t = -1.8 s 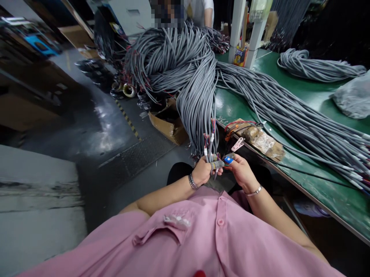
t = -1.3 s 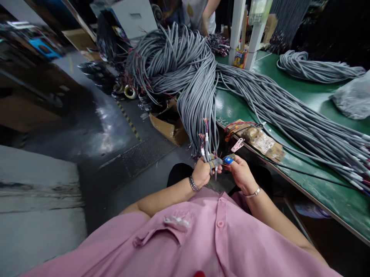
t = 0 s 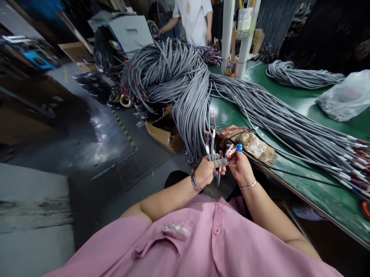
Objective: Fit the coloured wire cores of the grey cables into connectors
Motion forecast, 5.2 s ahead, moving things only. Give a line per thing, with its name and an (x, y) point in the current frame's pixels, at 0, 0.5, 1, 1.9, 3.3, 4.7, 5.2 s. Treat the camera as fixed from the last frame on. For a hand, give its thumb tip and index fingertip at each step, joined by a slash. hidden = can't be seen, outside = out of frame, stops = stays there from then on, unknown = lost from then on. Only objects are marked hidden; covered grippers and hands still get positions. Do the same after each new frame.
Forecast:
bunch of grey cables with coloured wire ends: (212, 154) (207, 159) (213, 168) (212, 157) (207, 155) (205, 162) (205, 160)
left hand: (227, 160)/(223, 163) (222, 165)/(218, 167) (226, 176)/(222, 177) (228, 161)/(225, 166) (222, 156)/(221, 163) (220, 167)/(218, 173) (219, 164)/(216, 170)
right hand: (241, 145)/(232, 152) (236, 158)/(227, 161) (222, 168)/(221, 171) (235, 147)/(228, 153) (239, 146)/(228, 152) (225, 165)/(224, 167) (236, 153)/(229, 156)

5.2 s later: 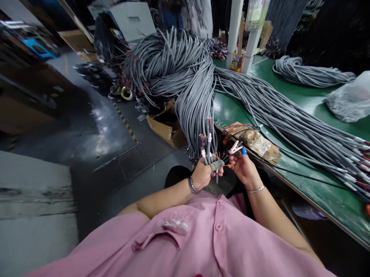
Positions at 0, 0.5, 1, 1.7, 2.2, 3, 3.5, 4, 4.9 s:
bunch of grey cables with coloured wire ends: (208, 156) (214, 153) (210, 154) (211, 154) (214, 161) (214, 151) (213, 152) (209, 161) (214, 188)
left hand: (223, 161)/(220, 166) (230, 156)/(226, 161) (226, 156)/(224, 160) (226, 157)/(223, 163) (228, 167)/(225, 170) (230, 156)/(227, 160) (229, 158)/(225, 161) (222, 168)/(224, 163) (220, 200)/(225, 179)
right hand: (240, 150)/(233, 154) (244, 143)/(233, 147) (245, 143)/(236, 148) (248, 146)/(234, 150) (228, 162)/(227, 162) (242, 143)/(236, 149) (246, 145)/(237, 151) (239, 155)/(234, 157) (218, 196)/(213, 193)

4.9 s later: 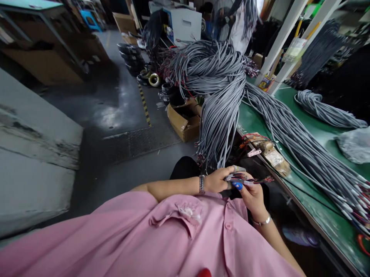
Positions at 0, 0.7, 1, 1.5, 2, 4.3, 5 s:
bunch of grey cables with coloured wire ends: (234, 178) (216, 165) (224, 175) (206, 167) (214, 170) (220, 149) (231, 162)
left hand: (239, 188)/(245, 173) (216, 169)/(219, 167) (226, 184)/(232, 170) (209, 161)/(219, 166) (223, 177)/(224, 175) (234, 155)/(237, 152) (243, 174)/(237, 173)
right hand: (236, 185)/(233, 181) (255, 186)/(252, 181) (245, 184)/(243, 181) (229, 160)/(227, 161) (225, 162)/(227, 162) (231, 168)/(232, 167) (247, 169)/(244, 172)

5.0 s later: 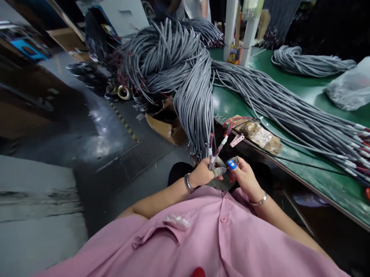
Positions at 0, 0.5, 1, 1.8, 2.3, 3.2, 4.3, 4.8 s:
bunch of grey cables with coloured wire ends: (213, 161) (214, 157) (215, 157) (213, 151) (213, 145) (219, 146) (215, 144) (216, 145)
left hand: (228, 170)/(223, 169) (230, 167)/(226, 170) (230, 167)/(224, 167) (230, 155)/(225, 159) (230, 152)/(224, 155) (228, 151)/(227, 153) (229, 152)/(226, 155) (230, 153)/(226, 157)
right hand: (231, 163)/(231, 166) (233, 163)/(232, 161) (227, 161)/(228, 161) (233, 155)/(234, 158) (250, 144)/(240, 150) (242, 134)/(238, 140) (246, 136)/(236, 141) (249, 135)/(238, 140)

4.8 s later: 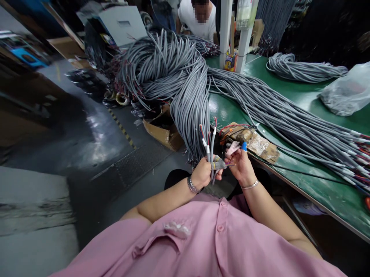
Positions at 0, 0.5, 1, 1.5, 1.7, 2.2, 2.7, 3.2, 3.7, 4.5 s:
bunch of grey cables with coloured wire ends: (210, 155) (208, 155) (210, 154) (206, 155) (208, 156) (206, 157) (211, 165) (206, 162) (206, 157) (212, 154)
left hand: (225, 164)/(221, 167) (224, 162)/(220, 165) (225, 163)/(221, 165) (222, 162)/(218, 164) (222, 160)/(219, 163) (221, 163)/(217, 165) (225, 172)/(221, 176) (221, 165)/(218, 169) (220, 162)/(216, 165) (227, 160)/(222, 164)
right hand: (244, 144)/(234, 149) (239, 145)/(232, 150) (241, 144)/(233, 149) (240, 145)/(231, 149) (238, 145)/(231, 148) (243, 146)/(229, 152) (223, 166)/(224, 167) (224, 164)/(225, 165) (242, 149)/(230, 154) (240, 143)/(232, 149)

